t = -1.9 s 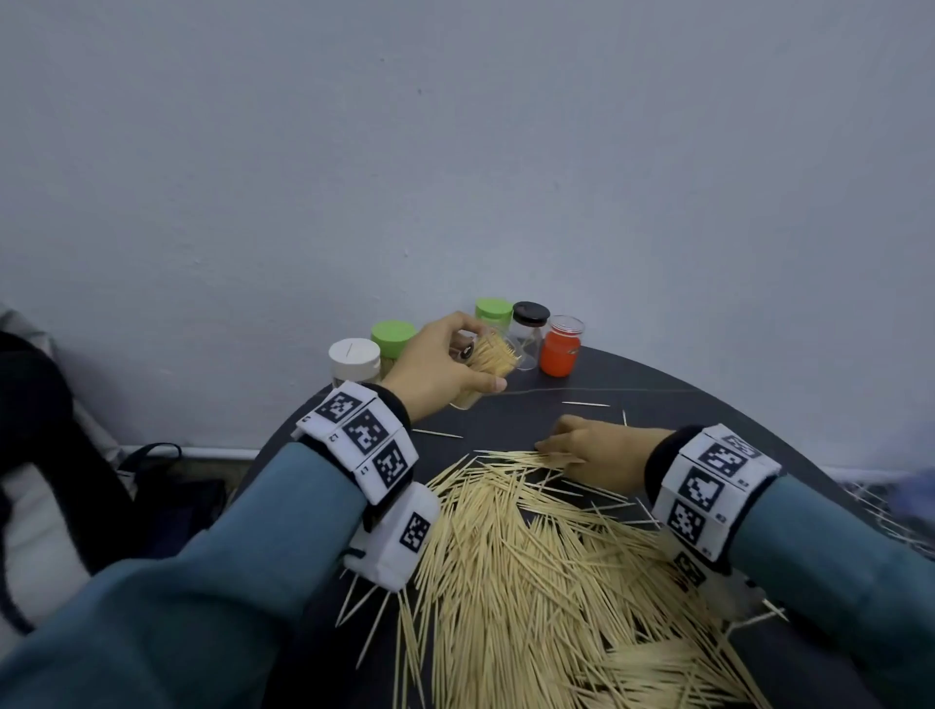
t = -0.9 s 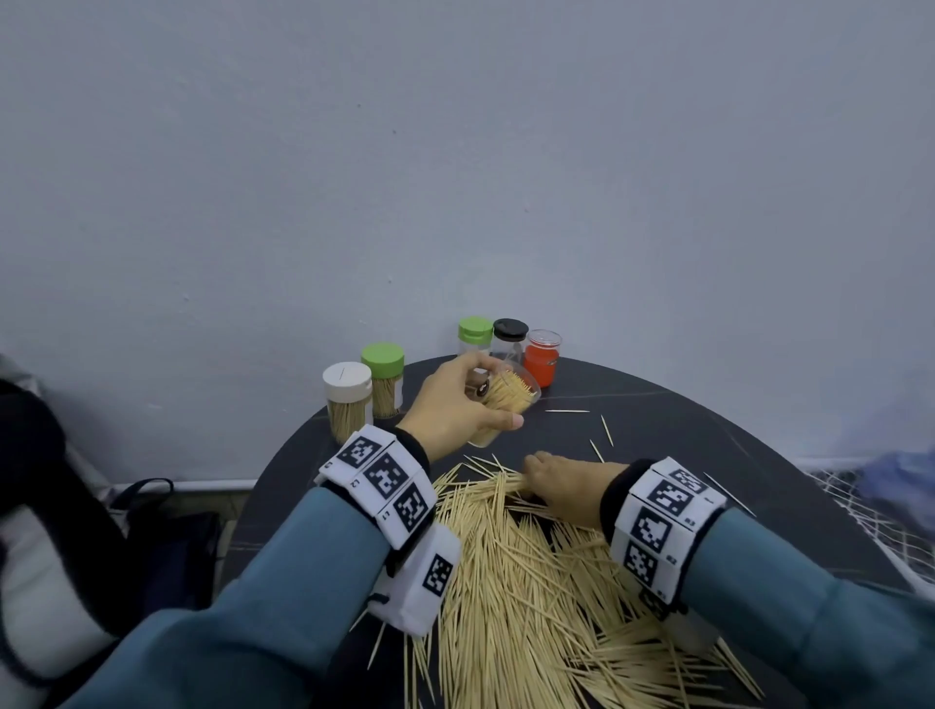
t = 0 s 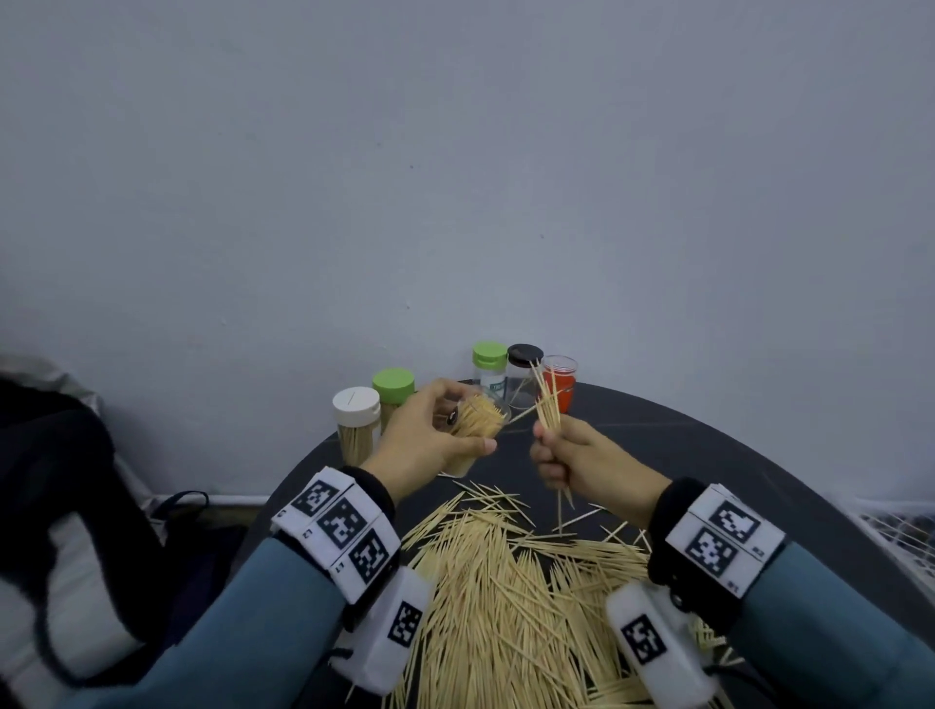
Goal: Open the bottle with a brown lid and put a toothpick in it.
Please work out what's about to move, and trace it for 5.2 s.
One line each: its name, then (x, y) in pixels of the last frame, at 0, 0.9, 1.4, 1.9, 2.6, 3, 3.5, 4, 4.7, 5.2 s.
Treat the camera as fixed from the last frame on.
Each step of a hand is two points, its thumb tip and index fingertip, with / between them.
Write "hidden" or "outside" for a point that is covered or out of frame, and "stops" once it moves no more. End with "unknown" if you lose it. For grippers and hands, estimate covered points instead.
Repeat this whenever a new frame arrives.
clear toothpick bottle (brown-lidded): (472, 433) (512, 486) (501, 484) (503, 487) (507, 481) (493, 450) (474, 441) (479, 437) (515, 447) (528, 461)
bunch of toothpicks: (549, 409) (573, 407) (539, 434) (543, 454) (522, 456) hidden hidden hidden hidden hidden
left hand: (496, 440)/(478, 392) (540, 497)/(535, 454) (528, 493)/(526, 449) (531, 497)/(530, 457) (533, 482)/(534, 443) (519, 440)/(507, 414) (505, 441)/(494, 399) (507, 438)/(491, 400) (540, 462)/(521, 409) (554, 482)/(538, 426)
right hand: (538, 425)/(534, 434) (552, 412)/(522, 415) (525, 445)/(500, 432) (537, 421)/(515, 429) (537, 418)/(501, 418) (526, 415)/(501, 390) (518, 450)/(490, 397) (528, 436)/(498, 398) (622, 581)/(609, 517) (577, 556)/(585, 538)

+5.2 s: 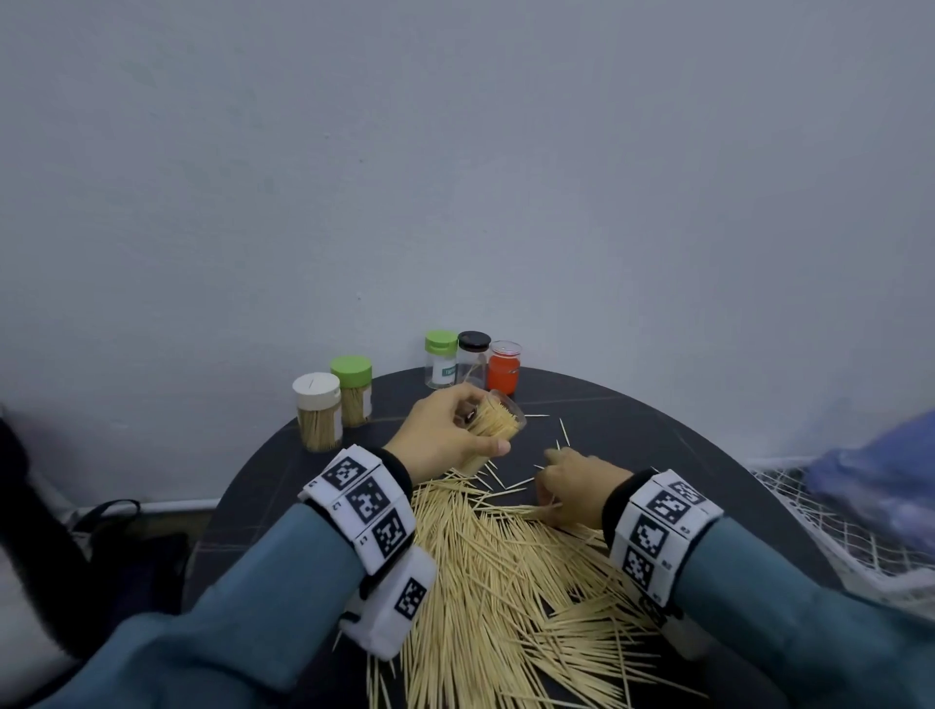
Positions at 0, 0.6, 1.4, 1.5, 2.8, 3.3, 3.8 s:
clear toothpick bottle (brown-lidded): (486, 428) (484, 429) (478, 446) (480, 451) (478, 448) (473, 448) (478, 438)
bunch of toothpicks: hidden (526, 470) (539, 380) (534, 372) (492, 416) hidden hidden
left hand: (510, 443)/(493, 398) (490, 461)/(494, 405) (499, 458)/(491, 414) (501, 463)/(493, 421) (498, 449)/(492, 405) (494, 457)/(493, 409) (487, 469)/(496, 412)
right hand: (530, 510)/(536, 496) (523, 477)/(524, 471) (526, 371)/(517, 376) (521, 364)/(511, 370) (499, 393)/(469, 394) (484, 409)/(469, 410) (478, 419)/(470, 409)

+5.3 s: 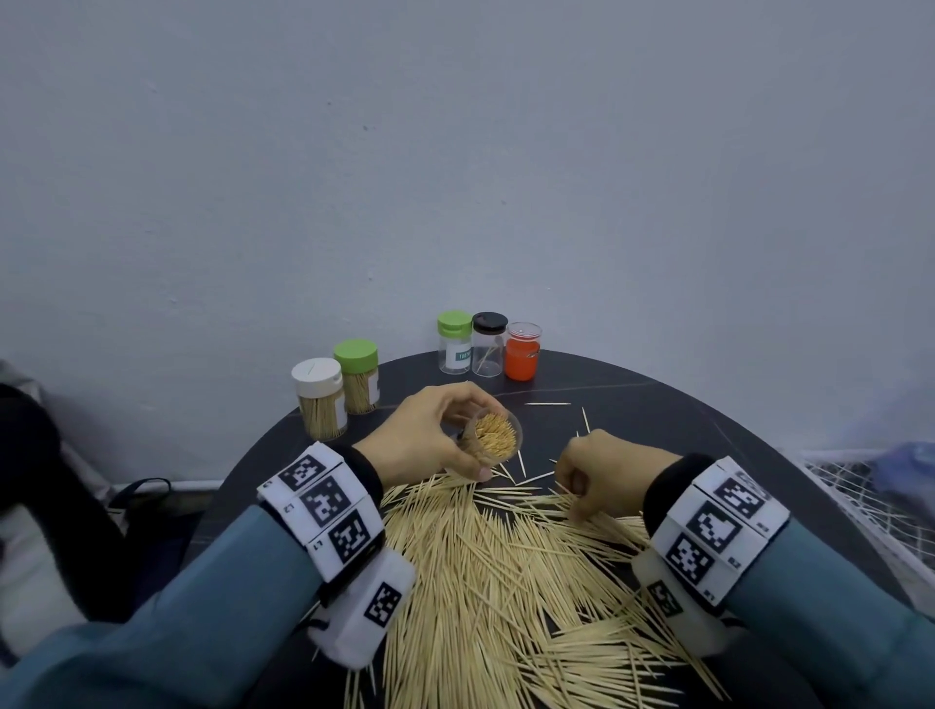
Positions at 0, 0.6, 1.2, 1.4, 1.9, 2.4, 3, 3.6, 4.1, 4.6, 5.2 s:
clear toothpick bottle (brown-lidded): (488, 440) (471, 444) (482, 452) (483, 454) (489, 467) (464, 434) (462, 434) (431, 396) (472, 425) (643, 434) (685, 460)
brown lid: hidden hidden hidden hidden hidden hidden hidden hidden hidden (761, 576) (737, 501)
bunch of toothpicks: hidden (557, 414) (512, 381) (508, 395) (500, 426) hidden hidden hidden hidden hidden hidden
left hand: (495, 478)/(507, 414) (488, 470)/(487, 414) (505, 456)/(502, 415) (504, 457)/(503, 414) (510, 467)/(513, 429) (488, 424)/(481, 393) (484, 428)/(479, 393) (453, 396)/(450, 352) (498, 432)/(495, 379) (677, 451)/(667, 391) (716, 476)/(701, 416)
right hand: (562, 514)/(557, 488) (537, 399)/(538, 393) (503, 376)/(493, 377) (503, 374)/(487, 377) (498, 372)/(468, 373) (505, 363)/(473, 354) (492, 377)/(459, 372) (502, 367)/(466, 360) (522, 372)/(483, 379) (707, 483)/(685, 451) (713, 519)/(699, 480)

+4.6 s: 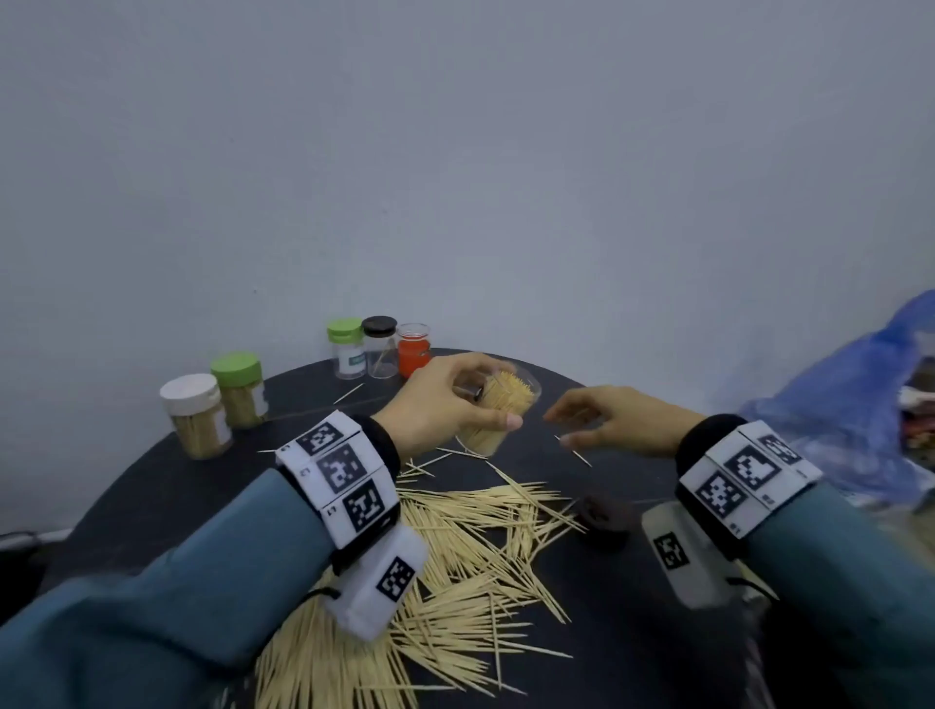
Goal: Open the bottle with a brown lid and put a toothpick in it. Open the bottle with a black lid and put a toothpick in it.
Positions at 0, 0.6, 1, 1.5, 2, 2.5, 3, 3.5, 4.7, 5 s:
clear toothpick bottle (brown-lidded): (497, 411) (545, 431) (450, 417) (404, 429) (408, 428) (237, 422) (166, 452) (167, 466) hidden hidden
brown lid: (602, 517) (582, 459) (488, 383) (429, 393) (435, 388) (256, 384) (163, 415) hidden hidden hidden
black lid: (378, 325) (378, 325) (378, 325) (378, 325) (378, 325) (378, 325) (378, 325) (378, 325) (397, 331) (395, 319)
left hand: (521, 421)/(516, 371) (554, 438)/(545, 389) (467, 418)/(460, 380) (431, 420)/(425, 386) (437, 426)/(425, 384) (268, 427)/(239, 383) (188, 450)/(154, 429) (223, 413)/(187, 355) (385, 344)/(396, 325) (393, 335)/(395, 306)
right hand: (556, 447)/(543, 422) (567, 477)/(559, 446) (470, 365)/(456, 362) (416, 387)/(408, 374) (413, 398)/(412, 377) (433, 474)/(417, 464) (431, 481)/(410, 467) (429, 479)/(413, 467) (433, 470)/(421, 462) (435, 471)/(419, 460)

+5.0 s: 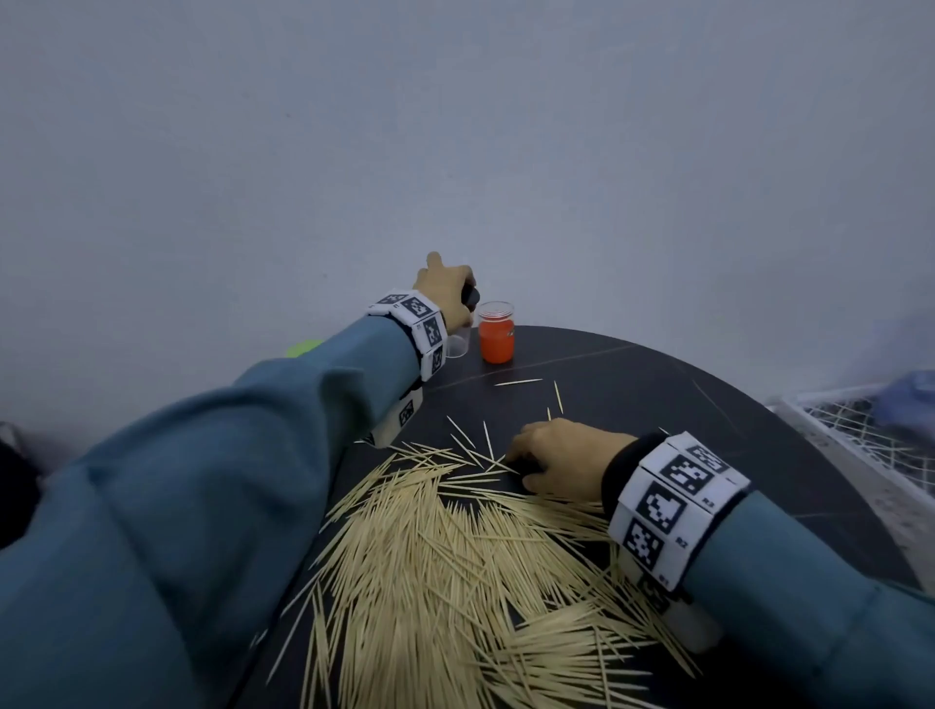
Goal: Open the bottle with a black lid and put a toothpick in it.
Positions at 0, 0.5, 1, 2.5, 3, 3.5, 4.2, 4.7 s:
clear bottle (black-lidded): (459, 332) (482, 356) (525, 415) (535, 428) (524, 436) (516, 437) (494, 438) (496, 427)
black lid: (467, 297) (515, 315) (556, 362) hidden hidden hidden hidden hidden
left hand: (466, 315)/(467, 282) (526, 346)/(502, 285) (564, 407)/(550, 351) (565, 406)/(555, 367) (553, 416)/(545, 375) (545, 418)/(537, 376) (520, 419)/(513, 379) (520, 406)/(512, 369)
right hand: (520, 470)/(500, 454) (533, 456)/(512, 439) (534, 361)/(538, 362) (660, 531)/(641, 480) (653, 573)/(634, 484) (613, 561)/(597, 488) (548, 516)/(557, 489) (530, 485)/(533, 473)

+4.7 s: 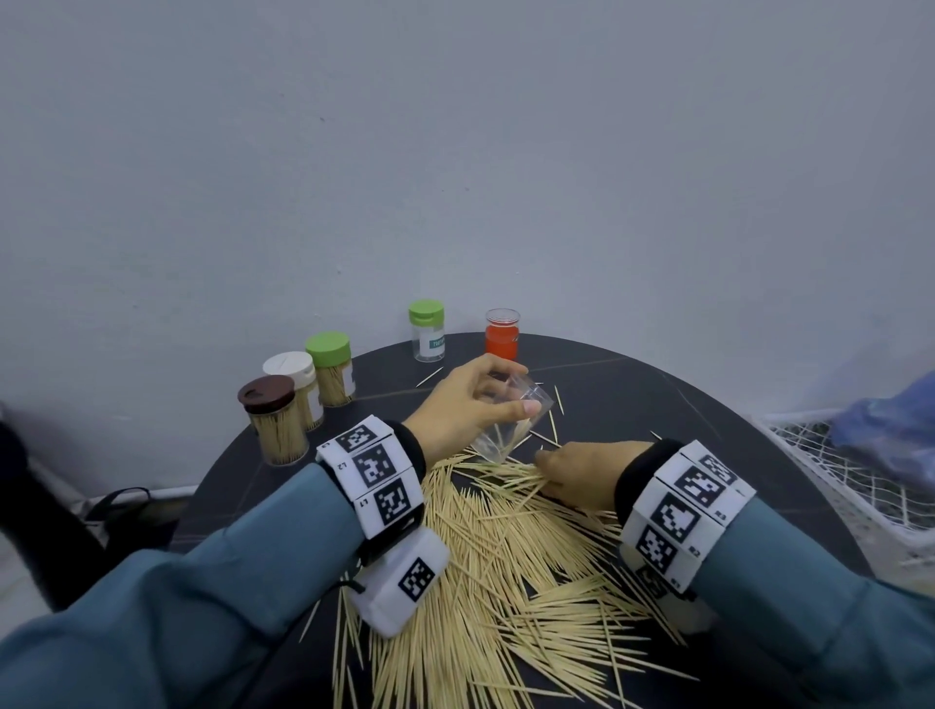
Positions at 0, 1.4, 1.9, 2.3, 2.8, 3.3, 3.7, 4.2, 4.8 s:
clear bottle (black-lidded): (511, 420) (506, 422) (501, 416) (500, 414) (495, 407) (503, 414) (499, 413) (494, 411) (503, 421)
bunch of toothpicks: hidden (544, 357) (507, 419) (504, 416) (498, 411) (505, 417) (501, 416) (497, 414) (506, 424)
bunch of toothpicks: hidden hidden hidden hidden hidden hidden hidden (563, 478) (579, 303)
left hand: (537, 401)/(528, 368) (534, 407)/(531, 384) (529, 401)/(526, 374) (526, 395)/(520, 369) (521, 390)/(516, 364) (529, 394)/(525, 363) (528, 394)/(519, 364) (523, 393)/(517, 361) (530, 405)/(526, 375)
right hand: (538, 476)/(538, 467) (536, 341)/(508, 345) (530, 345)/(507, 357) (613, 416)/(614, 415) (569, 482)/(573, 452) (545, 538)/(560, 492) (549, 511)/(545, 497) (554, 456)/(534, 466) (583, 277)/(564, 267)

